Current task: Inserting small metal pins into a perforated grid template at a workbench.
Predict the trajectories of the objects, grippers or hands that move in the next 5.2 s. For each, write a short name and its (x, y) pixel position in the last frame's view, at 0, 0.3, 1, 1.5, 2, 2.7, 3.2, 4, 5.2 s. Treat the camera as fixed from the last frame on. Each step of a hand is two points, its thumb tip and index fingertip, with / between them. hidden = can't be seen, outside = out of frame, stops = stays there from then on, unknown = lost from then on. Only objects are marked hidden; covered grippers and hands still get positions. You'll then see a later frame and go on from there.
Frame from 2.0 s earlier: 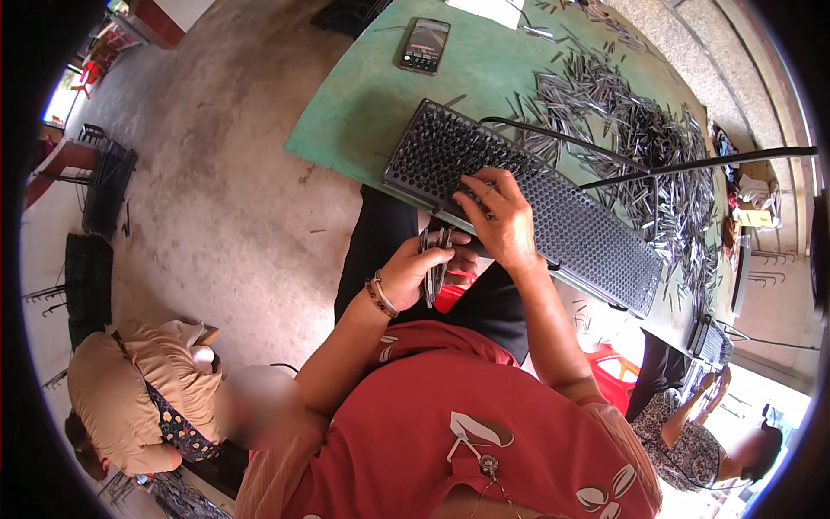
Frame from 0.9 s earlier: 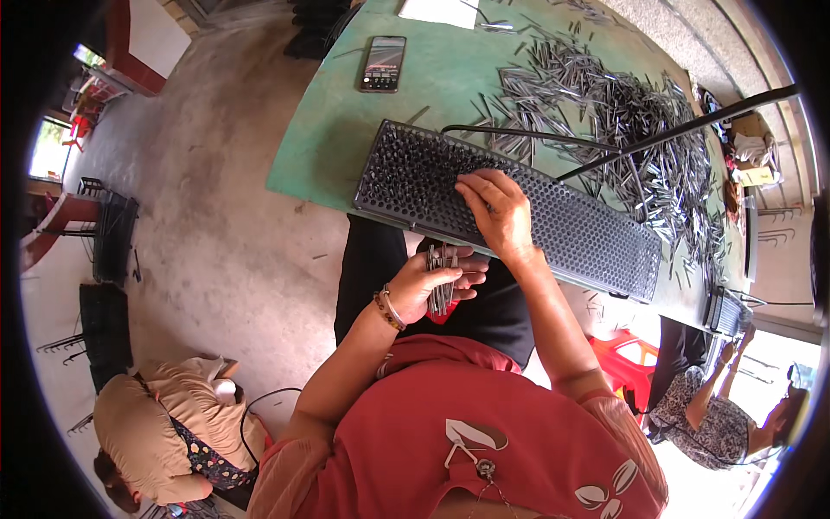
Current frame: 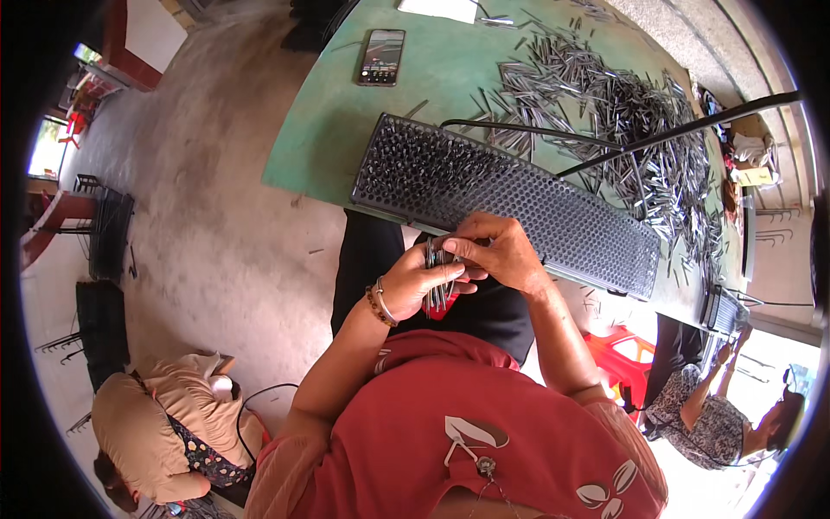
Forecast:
bundle of metal pins: (438, 272) (442, 270) (436, 272) (437, 272) (436, 276) (395, 255) (422, 241) (448, 255) (493, 227)
left hand: (462, 267)/(473, 249) (460, 261)/(473, 247) (450, 265)/(469, 249) (457, 267)/(474, 258) (459, 266)/(471, 258) (393, 231)/(400, 203) (440, 228)/(423, 189) (475, 249)/(483, 232) (501, 242)/(505, 238)
right hand: (453, 245)/(454, 240) (479, 189)/(482, 187) (452, 198)/(455, 181) (448, 231)/(447, 224) (461, 205)/(462, 203) (448, 196)/(447, 186) (454, 207)/(427, 205) (466, 220)/(448, 229) (519, 225)/(510, 220)

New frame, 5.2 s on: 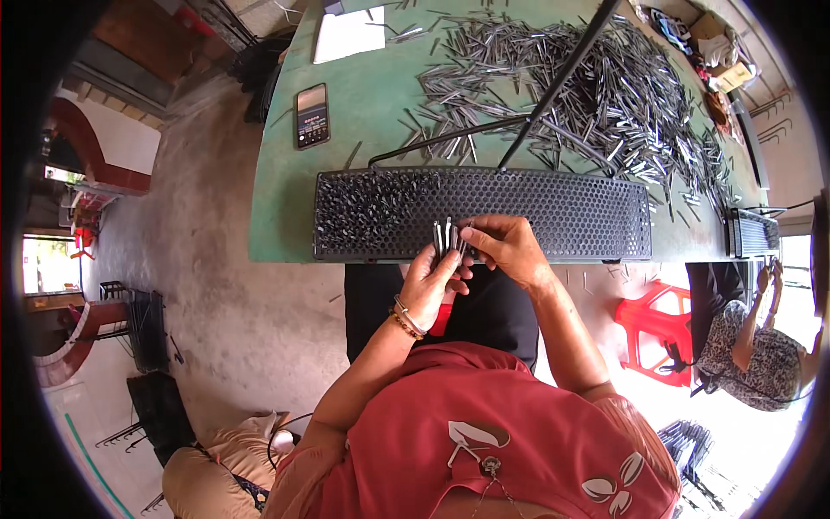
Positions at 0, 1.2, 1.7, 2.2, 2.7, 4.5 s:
bundle of metal pins: (445, 243) (430, 233) (424, 230) (423, 233) (441, 247) (436, 235)
thin metal pin: (463, 245) (457, 228) (450, 221) (465, 219) hidden hidden
left hand: (456, 254)/(463, 248) (439, 237)/(449, 238) (437, 234)/(442, 229) (446, 242)/(443, 234) (452, 255)/(459, 248) (449, 241)/(458, 237)
right hand: (466, 232)/(461, 229) (465, 205)/(467, 197) (454, 209)/(452, 191) (467, 210)/(462, 193) (460, 173)/(454, 150) (476, 182)/(476, 182)

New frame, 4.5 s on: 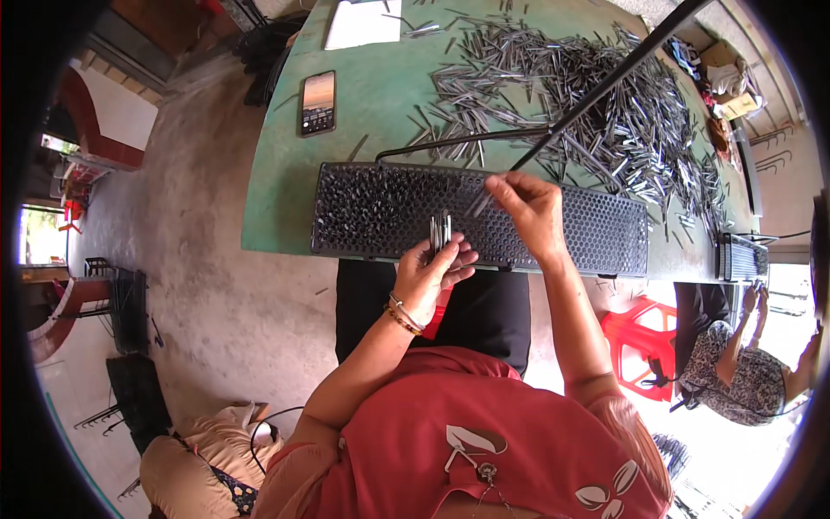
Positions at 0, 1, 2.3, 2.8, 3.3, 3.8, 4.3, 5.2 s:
bundle of metal pins: (441, 237) hidden (457, 254) (452, 245) (441, 237) stops
right hand: (487, 188)/(485, 188) (482, 173)/(484, 163) (478, 178)/(480, 164) (467, 235)/(468, 234) (470, 213)/(470, 213) (484, 176)/(488, 169) (477, 181)/(479, 171) (463, 211)/(463, 201)

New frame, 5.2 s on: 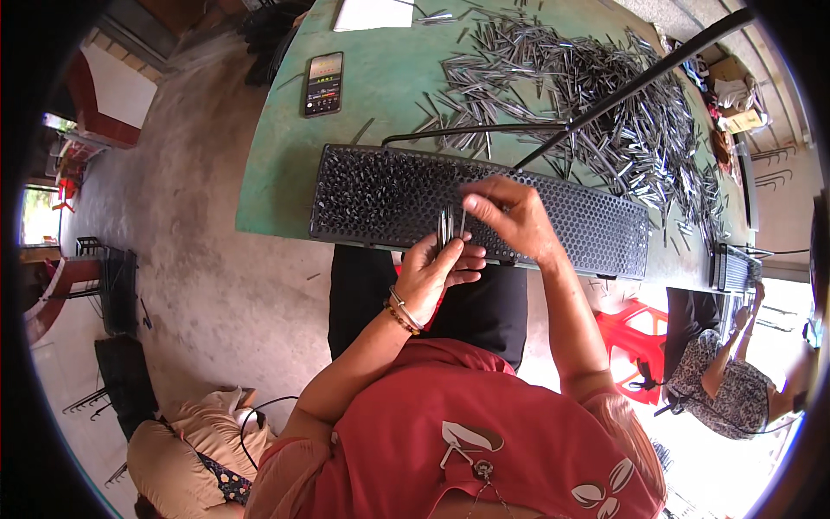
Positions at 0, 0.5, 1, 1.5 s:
right hand: (470, 202)/(470, 192) (470, 212)/(468, 212) (477, 169)/(479, 160) (470, 182)/(472, 169)

